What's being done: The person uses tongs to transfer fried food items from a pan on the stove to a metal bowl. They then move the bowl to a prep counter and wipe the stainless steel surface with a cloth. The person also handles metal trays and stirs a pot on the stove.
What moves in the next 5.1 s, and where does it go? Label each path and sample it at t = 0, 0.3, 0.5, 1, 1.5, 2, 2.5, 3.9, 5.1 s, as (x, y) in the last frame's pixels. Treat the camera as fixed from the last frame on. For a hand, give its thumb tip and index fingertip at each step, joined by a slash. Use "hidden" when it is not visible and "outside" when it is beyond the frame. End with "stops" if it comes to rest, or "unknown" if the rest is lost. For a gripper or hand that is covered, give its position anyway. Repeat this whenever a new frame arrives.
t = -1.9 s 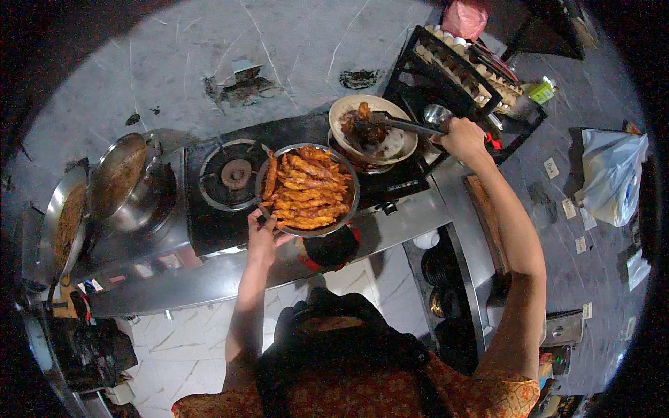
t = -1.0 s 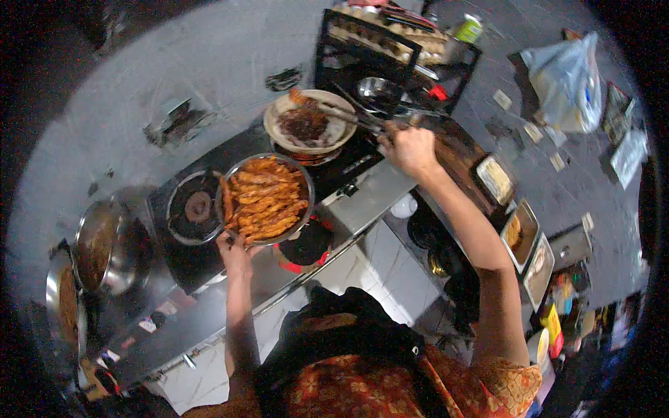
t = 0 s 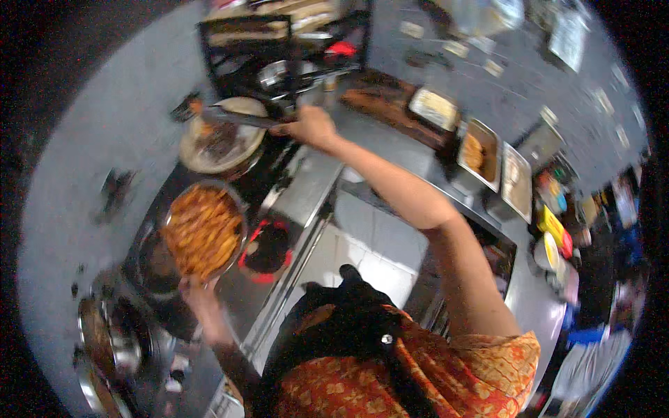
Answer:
metal tongs: (247, 119) (244, 104) (246, 112) (251, 111) (256, 124) (284, 163) (267, 227) outside outside
metal bowl of fried strips: (204, 230) (201, 236) (200, 237) (203, 235) (202, 236) (213, 228) (187, 196) (404, 398) (431, 399)
single fried strip: (198, 113) (195, 99) (194, 107) (198, 100) (197, 128) (199, 180) (156, 162) outside outside
left hand: (196, 273)/(187, 271) (196, 278)/(184, 278) (194, 280)/(183, 282) (197, 279)/(185, 280) (195, 283)/(184, 281) (197, 272)/(190, 263) (161, 217)/(161, 196) (394, 347)/(410, 338) (441, 347)/(449, 341)
right hand: (277, 132)/(294, 126) (286, 121)/(298, 123) (286, 117)/(295, 124) (289, 121)/(296, 126) (303, 126)/(303, 123) (352, 167)/(358, 148) (318, 320)/(353, 288) outside outside

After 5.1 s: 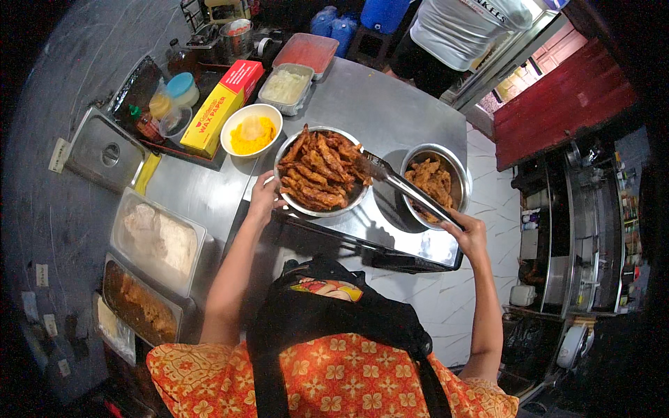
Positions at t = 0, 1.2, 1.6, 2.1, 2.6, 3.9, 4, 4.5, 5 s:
metal tongs: (411, 191) (419, 189) (465, 190) (494, 218) (472, 213) (451, 211) (446, 209) (432, 211) (421, 219)
metal bowl of fried strips: (321, 170) (330, 156) (344, 129) (353, 114) stops
left hand: (277, 179)/(275, 173) (293, 178)/(291, 170) (307, 142)/(304, 136) (317, 141)/(322, 142) (406, 210)/(406, 213) (363, 213)/(358, 235) (363, 213)/(358, 234) (360, 211)/(357, 228) (354, 203)/(358, 208)
right hand: (443, 224)/(450, 211) (440, 233)/(447, 223) (459, 245)/(452, 238) (457, 264)/(464, 260) (446, 259)/(450, 256) (425, 258)/(430, 257) (419, 259)/(425, 257) (406, 260)/(409, 259) (397, 266)/(400, 266)

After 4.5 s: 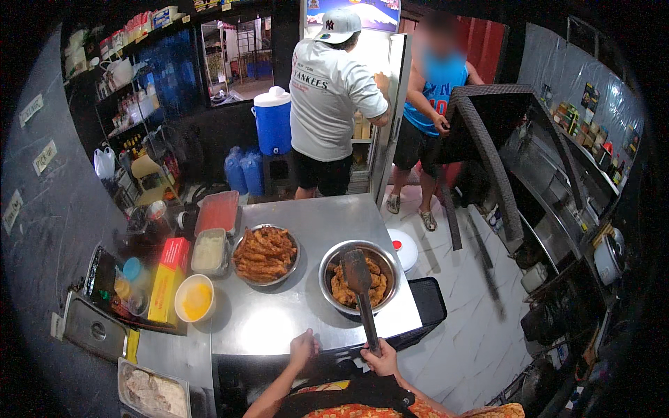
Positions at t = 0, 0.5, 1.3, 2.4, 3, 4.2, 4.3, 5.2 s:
metal tongs: (364, 301) (358, 313) (351, 317) (290, 324) (251, 376) (295, 386) (296, 382) (410, 318)
left hand: (310, 330)/(315, 343) (300, 326)/(307, 327) (286, 325)/(295, 335) outside unknown
right hand: (363, 351)/(366, 348) (357, 360)/(360, 358) (351, 367)/(355, 365) (320, 370)/(318, 359) outside/(284, 412) outside outside (392, 362)/(393, 357)

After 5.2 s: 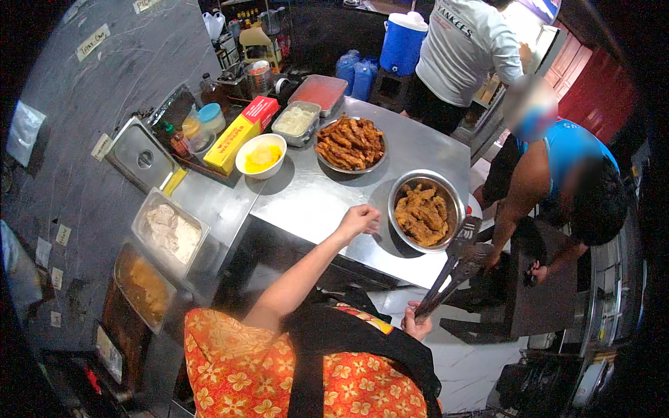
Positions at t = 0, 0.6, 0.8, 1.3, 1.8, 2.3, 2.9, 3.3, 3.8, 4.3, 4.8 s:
metal tongs: (447, 277) (414, 254) (418, 255) (424, 253) (448, 272) (433, 275) (444, 277) (461, 284) (480, 287) (499, 269) (474, 214)
plastic-wrapped metal tray: hidden hidden hidden hidden hidden hidden (506, 29) (506, 29) (445, 86) (419, 140) (366, 190)
left hand: (377, 211)/(378, 216) (308, 211)/(304, 199) (310, 215)/(309, 202) (338, 198)/(343, 187) (421, 131)/(424, 119) (433, 112)/(432, 110) (437, 115)/(436, 114) (454, 102)/(442, 104) (432, 87)/(437, 91) (385, 180)/(390, 163) (358, 258)/(342, 230)
right hand: (406, 309)/(409, 306) (384, 289)/(387, 287) (386, 291)/(388, 289) (391, 292)/(394, 288) (415, 300)/(417, 298) (409, 307)/(411, 306) (410, 299)/(412, 298) (416, 303)/(423, 302) (432, 294)/(438, 299) (438, 270)/(447, 270) (410, 236)/(421, 232)

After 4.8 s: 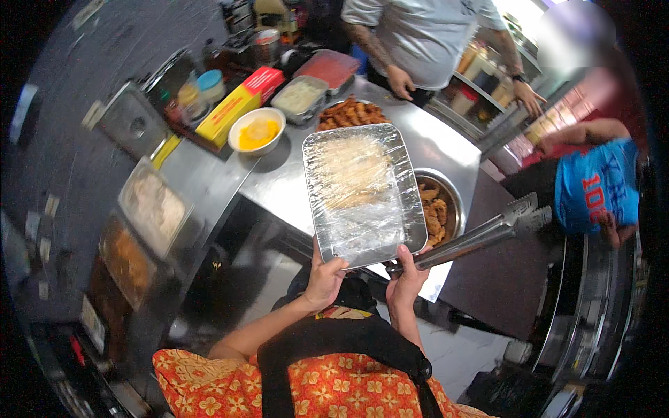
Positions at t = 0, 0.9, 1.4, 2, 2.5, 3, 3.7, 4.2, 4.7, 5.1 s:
metal tongs: (476, 239) (358, 276) (415, 305) (420, 313) (429, 311) (461, 329) (446, 340) (450, 340) (464, 320) (434, 307)
lined metal tray of breaded strips: (93, 324) (93, 324) (93, 324) (92, 317) (71, 294) (174, 260) (183, 257) (116, 273) (106, 277) (108, 275)
plastic-wrapped metal tray: (364, 194) (210, 298) (318, 267) (328, 262) (341, 277) (380, 298) (379, 307) (397, 289) (398, 271) (364, 264)
left hand: (344, 263)/(332, 229) (216, 315)/(204, 301) (139, 327)/(152, 325) (104, 327)/(107, 336) (97, 330)/(92, 325) (172, 316)/(160, 298) (176, 318)/(158, 296) (137, 330)/(124, 312) (132, 329)/(123, 318) (131, 329)/(120, 314)
right hand: (403, 249)/(415, 245) (296, 323)/(314, 308) (365, 318)/(365, 317) (367, 321)/(366, 317) (387, 324)/(386, 324) (413, 343)/(428, 331) (404, 348)/(411, 338) (423, 337)/(425, 333) (432, 325)/(432, 319) (413, 311)/(404, 313)

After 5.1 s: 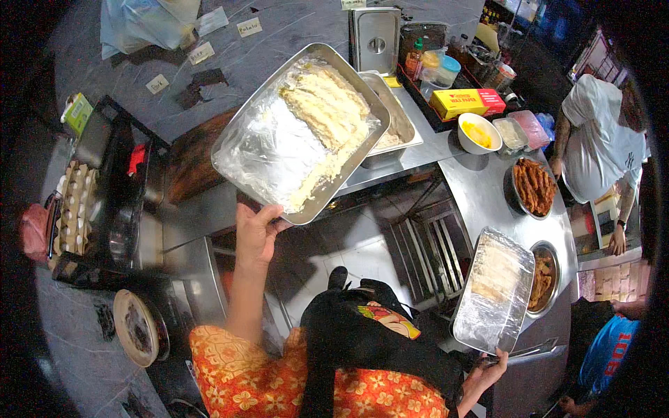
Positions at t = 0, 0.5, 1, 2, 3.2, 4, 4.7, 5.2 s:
metal tongs: (523, 355) (522, 352) hidden hidden hidden (464, 151) (274, 95) (245, 133)
lined metal tray of breaded strips: (300, 134) (296, 131) (285, 131) (277, 103) (284, 104) (171, 161) (146, 181) (146, 181)
plastic-wrapped metal tray: (494, 292) (491, 290) (444, 283) (461, 225) (458, 225) (336, 157) (215, 141) (205, 151)
left hand: (279, 207)/(267, 181) (280, 206)/(267, 181) (277, 204)/(267, 177) (265, 205)/(257, 178) (263, 202)/(260, 183) (186, 176)/(180, 190) (239, 303)/(237, 300) (190, 322)/(199, 323)
right hand: (507, 350)/(500, 348) (501, 347)/(499, 345) (483, 348)/(484, 341) (509, 316)/(510, 317) (514, 308)/(511, 306) (437, 186)/(430, 194) (242, 127)/(246, 130) (248, 175)/(251, 163)

